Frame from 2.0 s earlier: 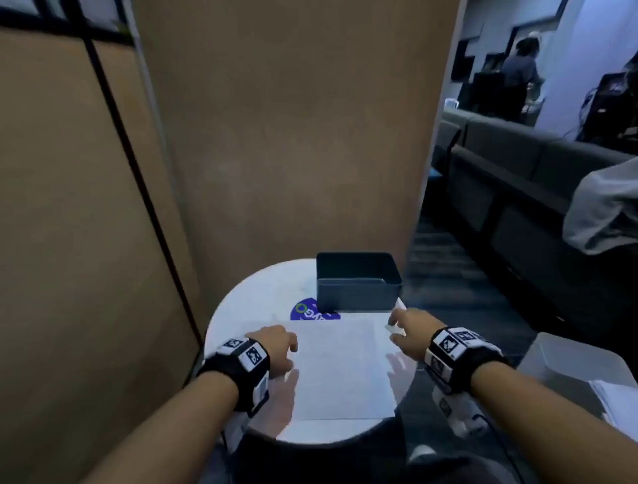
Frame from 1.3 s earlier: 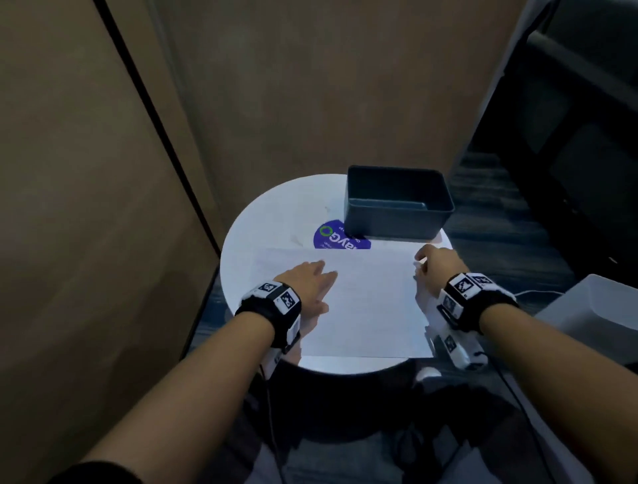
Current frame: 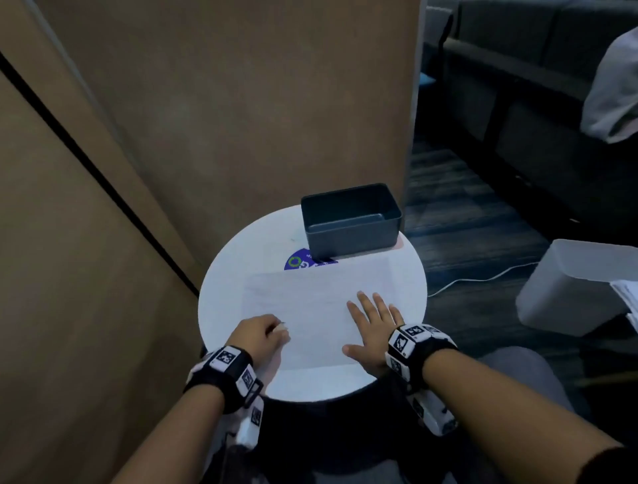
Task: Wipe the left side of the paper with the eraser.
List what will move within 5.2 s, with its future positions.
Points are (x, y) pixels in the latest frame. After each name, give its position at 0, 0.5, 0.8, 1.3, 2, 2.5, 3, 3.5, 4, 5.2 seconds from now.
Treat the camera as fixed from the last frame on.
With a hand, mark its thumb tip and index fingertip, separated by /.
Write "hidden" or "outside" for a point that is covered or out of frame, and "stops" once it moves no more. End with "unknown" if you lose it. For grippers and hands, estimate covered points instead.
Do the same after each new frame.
white sheet of paper: (319, 314) (334, 309) (346, 314) stops
small white eraser: (280, 326) (275, 334) (263, 340) (261, 340) (260, 331) (253, 326) (256, 327) (266, 328) (269, 328) (267, 334)
left hand: (285, 335)/(282, 336) (278, 335)/(276, 334) (266, 337)/(262, 337) (265, 337)/(261, 339) (262, 328)/(256, 332) (256, 323)/(251, 328) (257, 325)/(251, 330) (267, 325)/(260, 333) (269, 327)/(263, 332) (257, 338)/(257, 340)
right hand: (346, 349)/(350, 303) (316, 346)/(314, 302) (317, 349)/(324, 307) stops

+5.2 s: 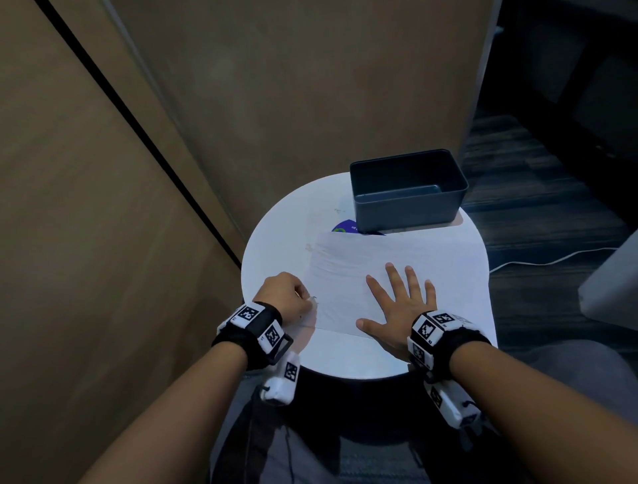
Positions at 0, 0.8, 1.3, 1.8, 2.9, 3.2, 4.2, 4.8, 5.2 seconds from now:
left hand: (302, 303)/(301, 305) (305, 298)/(298, 302) (301, 307)/(296, 309) (307, 300)/(301, 304) (312, 310)/(306, 314) (311, 300)/(306, 305) (316, 301)/(310, 305) (318, 296)/(312, 300) (313, 285)/(304, 289)

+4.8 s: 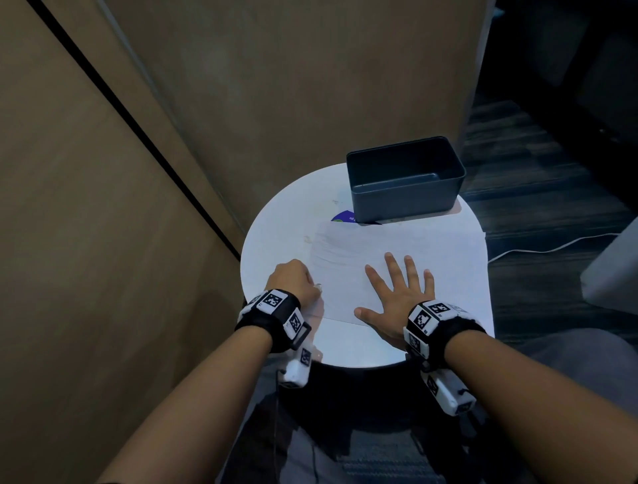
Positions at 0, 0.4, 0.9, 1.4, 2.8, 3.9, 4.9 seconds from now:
small white eraser: (318, 286) (321, 284) (324, 282) hidden (318, 290) (343, 290) (325, 302)
left hand: (317, 287)/(311, 290) (312, 276)/(303, 280) (322, 283)/(317, 287) (313, 277)/(307, 280) (317, 291)/(311, 296) (339, 293)/(333, 296) (327, 304)/(318, 309)

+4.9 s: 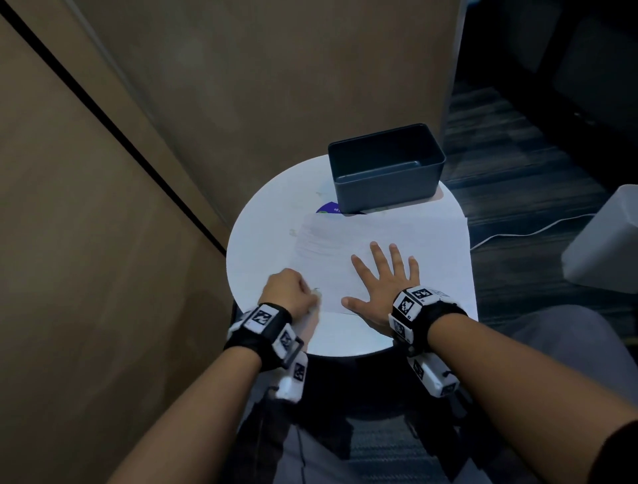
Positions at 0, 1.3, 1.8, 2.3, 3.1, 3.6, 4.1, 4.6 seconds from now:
small white eraser: (314, 292) (329, 283) (318, 288) (295, 288) (306, 279) (302, 277) (277, 272) (276, 279)
left hand: (316, 295)/(307, 300) (327, 288)/(320, 289) (318, 288)/(309, 294) (297, 289)/(285, 299) (308, 282)/(295, 294) (305, 279)/(293, 290) (278, 274)/(266, 281) (274, 276)/(266, 285)

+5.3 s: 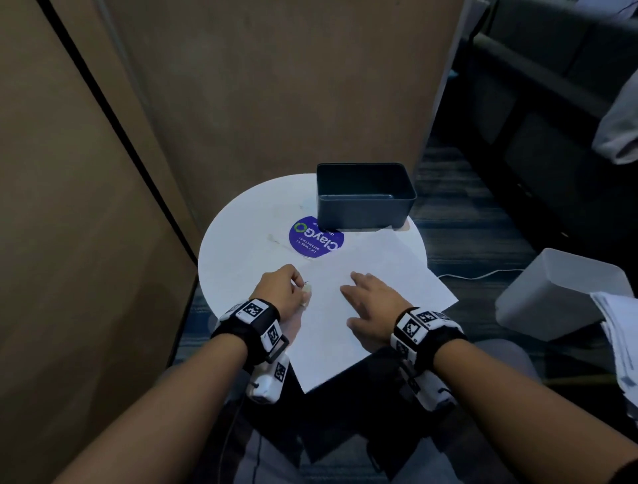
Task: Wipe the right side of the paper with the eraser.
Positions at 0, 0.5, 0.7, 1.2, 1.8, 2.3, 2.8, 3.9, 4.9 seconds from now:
white sheet of paper: (353, 304) (338, 287) stops
small white eraser: (305, 290) (293, 291) (309, 303) (305, 307) (333, 299) (326, 297) (301, 299) (332, 304) (349, 294)
left hand: (301, 289)/(300, 286) (284, 289)/(285, 286) (295, 292)/(299, 287) (292, 338)/(293, 284) (300, 350)/(293, 275) (298, 353)/(291, 278) (299, 355)/(292, 280) (313, 335)/(296, 277) (309, 352)/(301, 279)
right hand: (348, 317)/(343, 285) (353, 302)/(343, 284) (333, 295)/(329, 281) (314, 312)/(307, 295) (333, 297)/(340, 300) (324, 296)/(333, 293) (305, 299)/(313, 299) (333, 302)/(338, 303) (349, 292)/(360, 295)

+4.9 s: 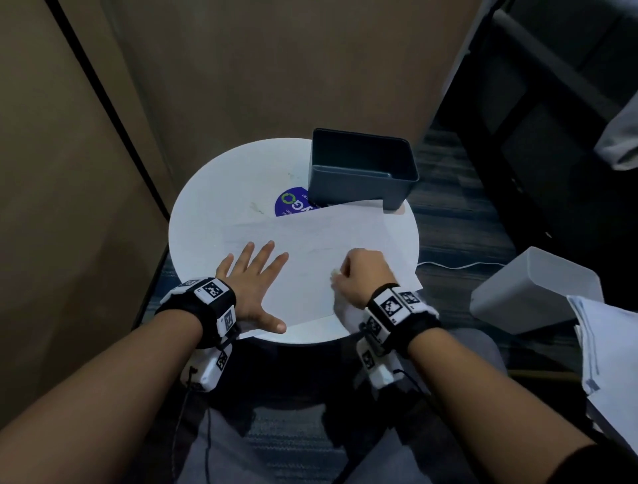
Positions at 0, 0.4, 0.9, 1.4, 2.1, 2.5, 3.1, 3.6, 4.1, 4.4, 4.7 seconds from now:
white sheet of paper: (319, 264) (319, 264) (277, 268) stops
small white eraser: (336, 274) (361, 279) (318, 275) (335, 266) (344, 257) (392, 243) (356, 259) (342, 265) (308, 288) (342, 275) (329, 281)
left hand: (287, 332)/(285, 253) (290, 332)/(287, 253) (285, 311)/(278, 247) (288, 310)/(279, 245) stops
right hand: (337, 273)/(347, 277) (362, 277)/(373, 283) (324, 282)/(328, 276) (334, 266)/(344, 274) (344, 258)/(351, 262) (392, 242)/(398, 249) (356, 256)/(362, 261) (342, 263)/(348, 268) (311, 289)/(319, 294) (342, 273)/(349, 279) (329, 280)/(336, 285)

